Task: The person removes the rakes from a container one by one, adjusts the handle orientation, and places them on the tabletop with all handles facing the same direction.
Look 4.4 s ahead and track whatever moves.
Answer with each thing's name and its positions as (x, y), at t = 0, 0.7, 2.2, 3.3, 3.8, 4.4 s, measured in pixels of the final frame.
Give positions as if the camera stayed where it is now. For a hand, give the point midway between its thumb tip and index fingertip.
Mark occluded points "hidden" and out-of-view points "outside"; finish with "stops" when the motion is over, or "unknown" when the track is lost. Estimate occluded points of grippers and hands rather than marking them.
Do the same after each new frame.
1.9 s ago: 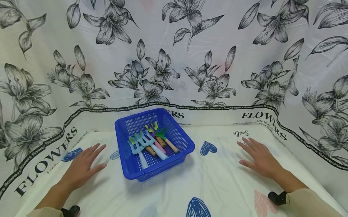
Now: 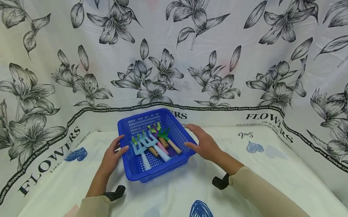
light blue toy rake: (156, 146) (156, 146) (155, 147) (156, 141) (155, 139) (161, 129)
right hand: (182, 135) (161, 132) (150, 155) (157, 142) (160, 137) (169, 128)

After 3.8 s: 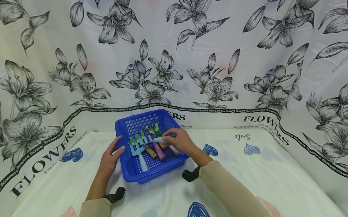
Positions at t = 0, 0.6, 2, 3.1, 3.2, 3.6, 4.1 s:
light blue toy rake: (154, 140) (160, 130) (202, 131) (198, 142) stops
right hand: (159, 138) (168, 128) (203, 131) (197, 153) (197, 153) (197, 154) (196, 150)

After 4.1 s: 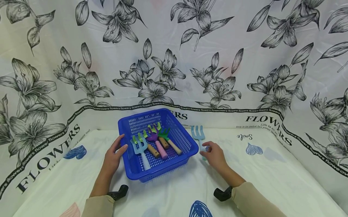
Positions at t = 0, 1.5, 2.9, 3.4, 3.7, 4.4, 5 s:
right hand: (198, 150) (165, 133) (146, 146) (141, 152) (136, 148) (138, 163) (140, 163)

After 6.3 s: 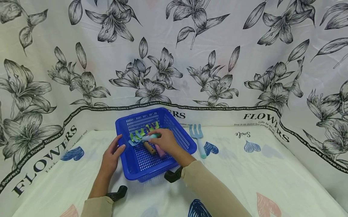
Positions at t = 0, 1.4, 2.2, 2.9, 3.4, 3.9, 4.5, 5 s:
light blue toy rake: (143, 139) (164, 134) (197, 122) (215, 135) (216, 138) (212, 140) stops
right hand: (145, 138) (174, 132) (202, 124) (216, 138) (217, 149) (214, 152) (215, 149) (208, 134)

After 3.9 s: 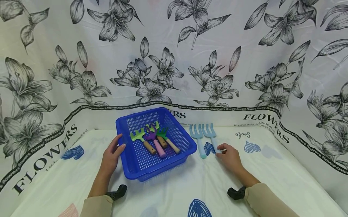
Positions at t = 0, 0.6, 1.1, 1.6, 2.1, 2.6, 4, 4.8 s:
dark green rake with wooden handle: (169, 141) (169, 141) (169, 141) (169, 141) (169, 141) (169, 141) (167, 139) (166, 133)
right hand: (214, 152) (215, 149) (208, 134) (185, 122) (167, 128) (160, 137) (158, 141) (162, 133)

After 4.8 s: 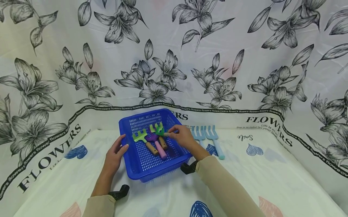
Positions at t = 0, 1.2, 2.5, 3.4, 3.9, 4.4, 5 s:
dark green rake with wooden handle: (169, 134) (171, 122) (208, 130) (233, 142) (232, 140) (229, 141) (229, 140)
right hand: (165, 134) (177, 122) (215, 129) (235, 144) (234, 147) (231, 149) (230, 150)

